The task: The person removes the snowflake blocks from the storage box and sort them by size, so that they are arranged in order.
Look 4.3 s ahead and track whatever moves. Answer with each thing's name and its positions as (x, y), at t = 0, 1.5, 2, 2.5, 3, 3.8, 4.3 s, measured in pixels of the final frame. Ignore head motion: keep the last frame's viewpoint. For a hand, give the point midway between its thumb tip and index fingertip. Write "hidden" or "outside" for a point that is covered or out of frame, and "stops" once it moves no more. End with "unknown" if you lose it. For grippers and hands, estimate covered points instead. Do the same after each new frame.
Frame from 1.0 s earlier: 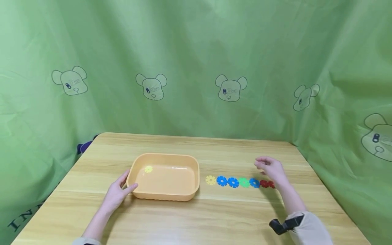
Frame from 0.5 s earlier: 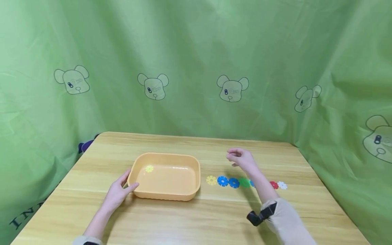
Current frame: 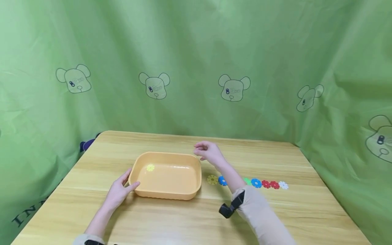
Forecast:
light yellow snowflake block: (150, 167) (151, 167) (151, 172) (152, 176) (155, 176) (172, 166) (196, 166)
right hand: (204, 149) (161, 165) (160, 170) (162, 175) (166, 176) (183, 164) (207, 164)

